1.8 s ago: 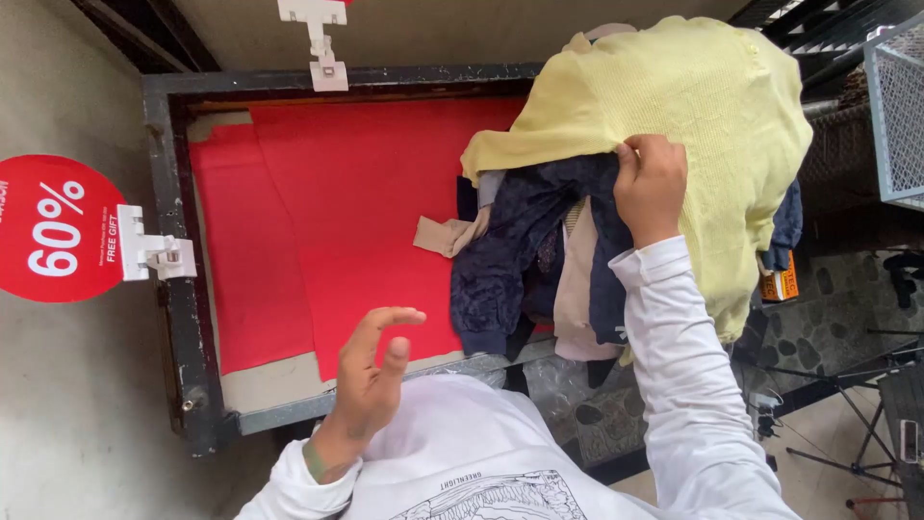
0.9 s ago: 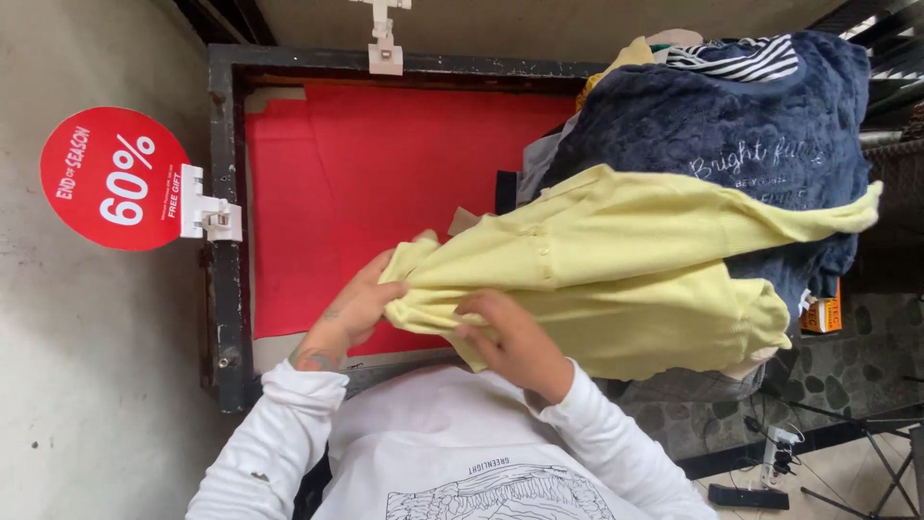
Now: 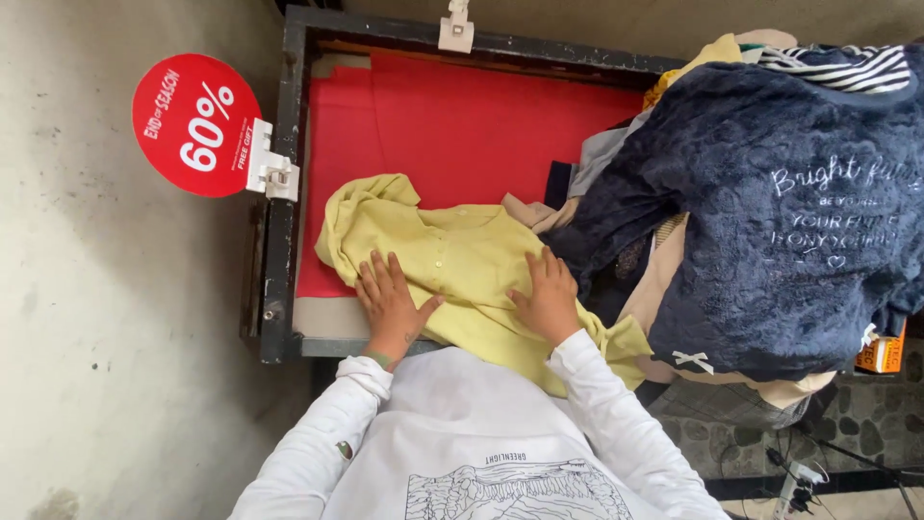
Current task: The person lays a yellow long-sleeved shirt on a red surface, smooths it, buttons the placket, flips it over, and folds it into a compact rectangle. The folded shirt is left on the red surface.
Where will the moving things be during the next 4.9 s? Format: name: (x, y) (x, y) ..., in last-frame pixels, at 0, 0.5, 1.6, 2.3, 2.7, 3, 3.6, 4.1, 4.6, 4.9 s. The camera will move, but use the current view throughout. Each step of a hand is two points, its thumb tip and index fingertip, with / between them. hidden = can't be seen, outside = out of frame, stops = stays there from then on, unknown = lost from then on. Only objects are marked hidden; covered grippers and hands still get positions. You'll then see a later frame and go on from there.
yellow long-sleeved shirt: (465, 282) (448, 282) (432, 279) (435, 295) (429, 292) (442, 302) (431, 300) stops
left hand: (441, 299)/(392, 256) (386, 306)/(359, 240) (378, 313)/(380, 317) (330, 317)/(332, 325) (340, 349)/(339, 344) (418, 269)/(410, 239) (429, 280)/(403, 228) (431, 288)/(400, 235) (432, 288)/(431, 256) (437, 249)/(432, 248)
right hand: (511, 293)/(529, 254) (537, 249)/(548, 224) (465, 301)/(497, 261) (485, 293)/(503, 244) (489, 302)/(504, 252) (475, 262)/(482, 237) (437, 283)/(447, 241) (437, 289)/(447, 243) (437, 289)/(447, 245) (438, 294)/(442, 254)

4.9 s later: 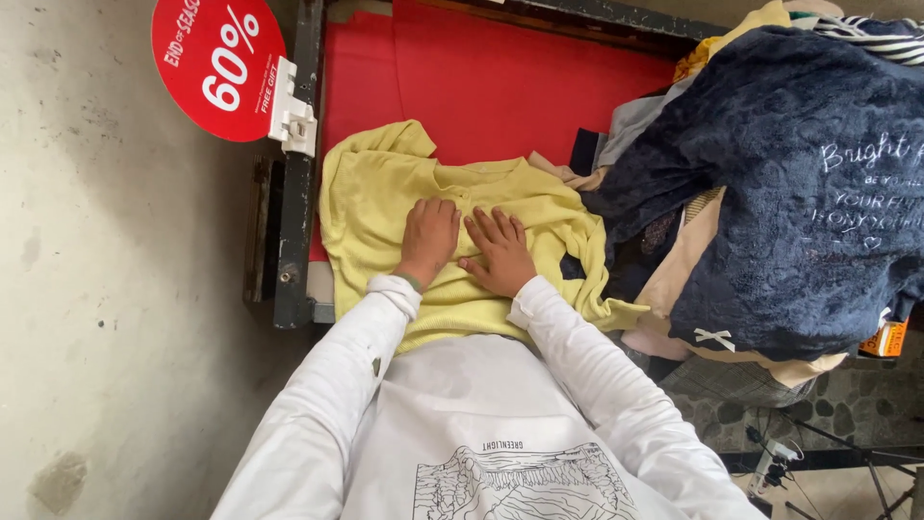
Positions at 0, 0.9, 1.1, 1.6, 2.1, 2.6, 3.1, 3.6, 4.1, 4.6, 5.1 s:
left hand: (459, 217)/(451, 216) (458, 206)/(461, 209) (463, 211)/(466, 208) (455, 212)/(464, 205) (458, 230)/(456, 231) (458, 233)/(459, 231) (457, 229)/(461, 228) (437, 216)/(439, 216) (475, 244)/(455, 229) (469, 236)/(465, 235) (454, 230)/(453, 237)
right hand: (458, 264)/(463, 222) (471, 213)/(467, 207) (480, 217)/(474, 213) (474, 223)/(471, 217) (480, 214)/(479, 210) (468, 238)/(470, 226) (466, 236)/(465, 229) (468, 225)/(466, 212) (476, 219)/(473, 211) (477, 232)/(470, 223) (492, 222)/(483, 203)

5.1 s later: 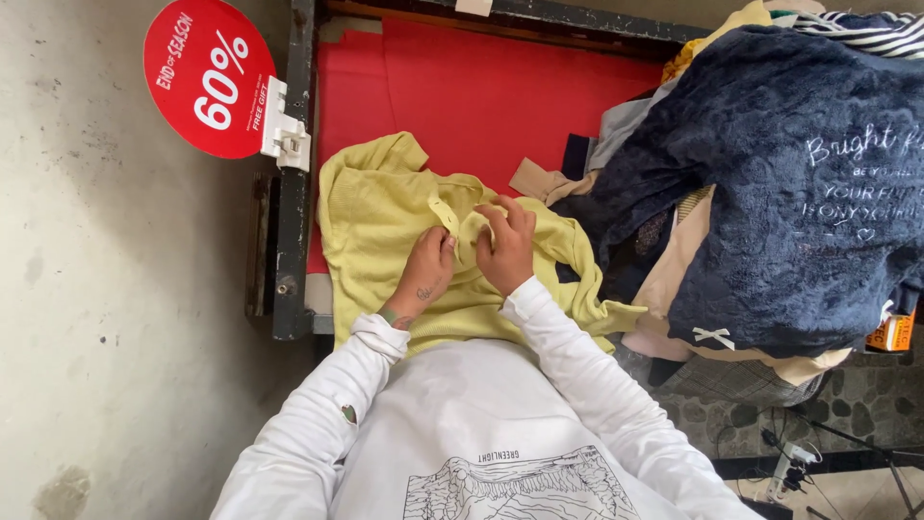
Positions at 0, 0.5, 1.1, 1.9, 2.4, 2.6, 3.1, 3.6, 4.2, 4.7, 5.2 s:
yellow long-sleeved shirt: (465, 282) (464, 285) (465, 283) (460, 285) (459, 285) (461, 287) (459, 288) (465, 281) (456, 295) (454, 301) (468, 310)
left hand: (449, 237)/(450, 244) (452, 238)/(451, 242) (470, 244)/(451, 243) (452, 247)/(455, 248) (453, 245)/(456, 247) (454, 245)/(457, 249) (456, 246)/(460, 247) (426, 246)/(432, 250) (410, 249)/(404, 263) (403, 229)/(397, 214) (371, 304)/(372, 298)
right hand: (486, 228)/(477, 209) (465, 245)/(464, 234) (474, 230)/(475, 223) (461, 252)/(459, 244) (469, 250)/(468, 246) (470, 252)/(468, 248) (474, 248)/(470, 245) (511, 226)/(502, 225) (511, 266)/(515, 269) (510, 245)/(513, 232) (568, 327)/(576, 304)

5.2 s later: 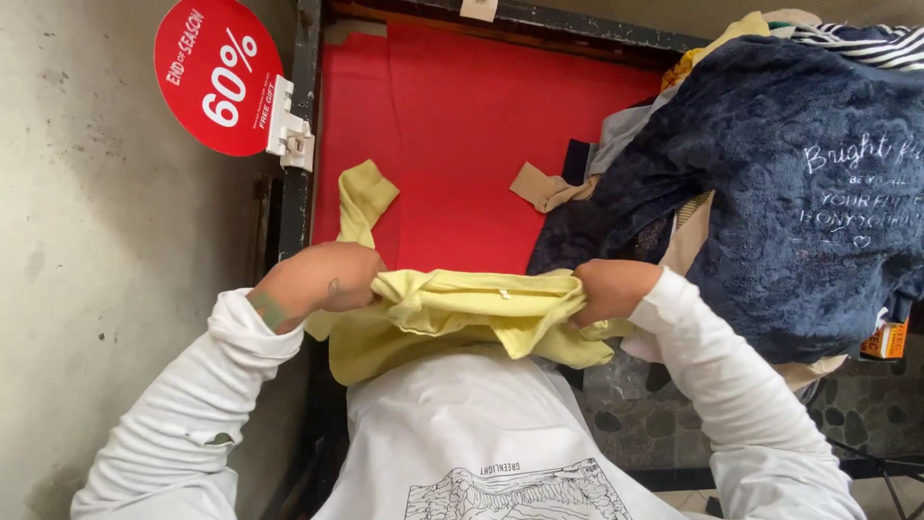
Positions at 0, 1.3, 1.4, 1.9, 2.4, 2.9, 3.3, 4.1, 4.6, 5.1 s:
yellow long-sleeved shirt: (469, 311) (459, 197) (457, 199) (453, 217) (454, 228) (456, 231) (457, 246) (462, 257) stops
left hand: (373, 303)/(373, 297) (363, 311)/(356, 289) (356, 313)/(351, 289) (343, 344)/(346, 344) (425, 305)/(384, 265) (439, 237)/(414, 197) (437, 291)/(404, 243) (434, 217)/(406, 197) (468, 216)/(455, 209) (455, 209)/(456, 206)
right hand: (568, 330)/(577, 307) (521, 333)/(525, 315) (529, 329)/(530, 321) (524, 333)/(525, 333) (492, 292)/(508, 252) (479, 239)/(501, 201) (480, 295)/(504, 254) (507, 221)/(522, 199) (475, 210)/(470, 202) (466, 213)/(466, 209)

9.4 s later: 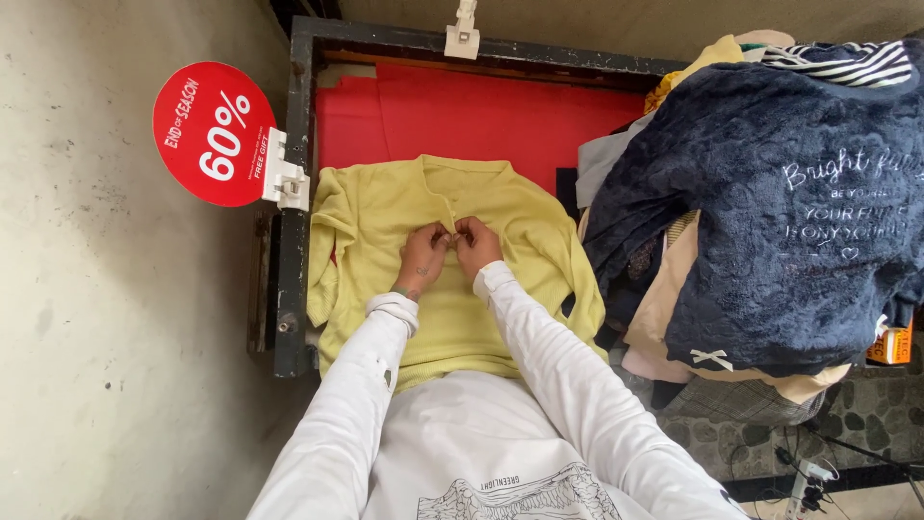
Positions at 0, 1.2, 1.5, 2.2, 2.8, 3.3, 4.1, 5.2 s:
left hand: (447, 234)/(451, 235) (446, 225)/(444, 222) (438, 228)/(446, 224) (449, 230)/(450, 226) (445, 226)/(444, 223) (444, 219)/(439, 214) (444, 227)/(447, 224) (449, 230)/(451, 231)

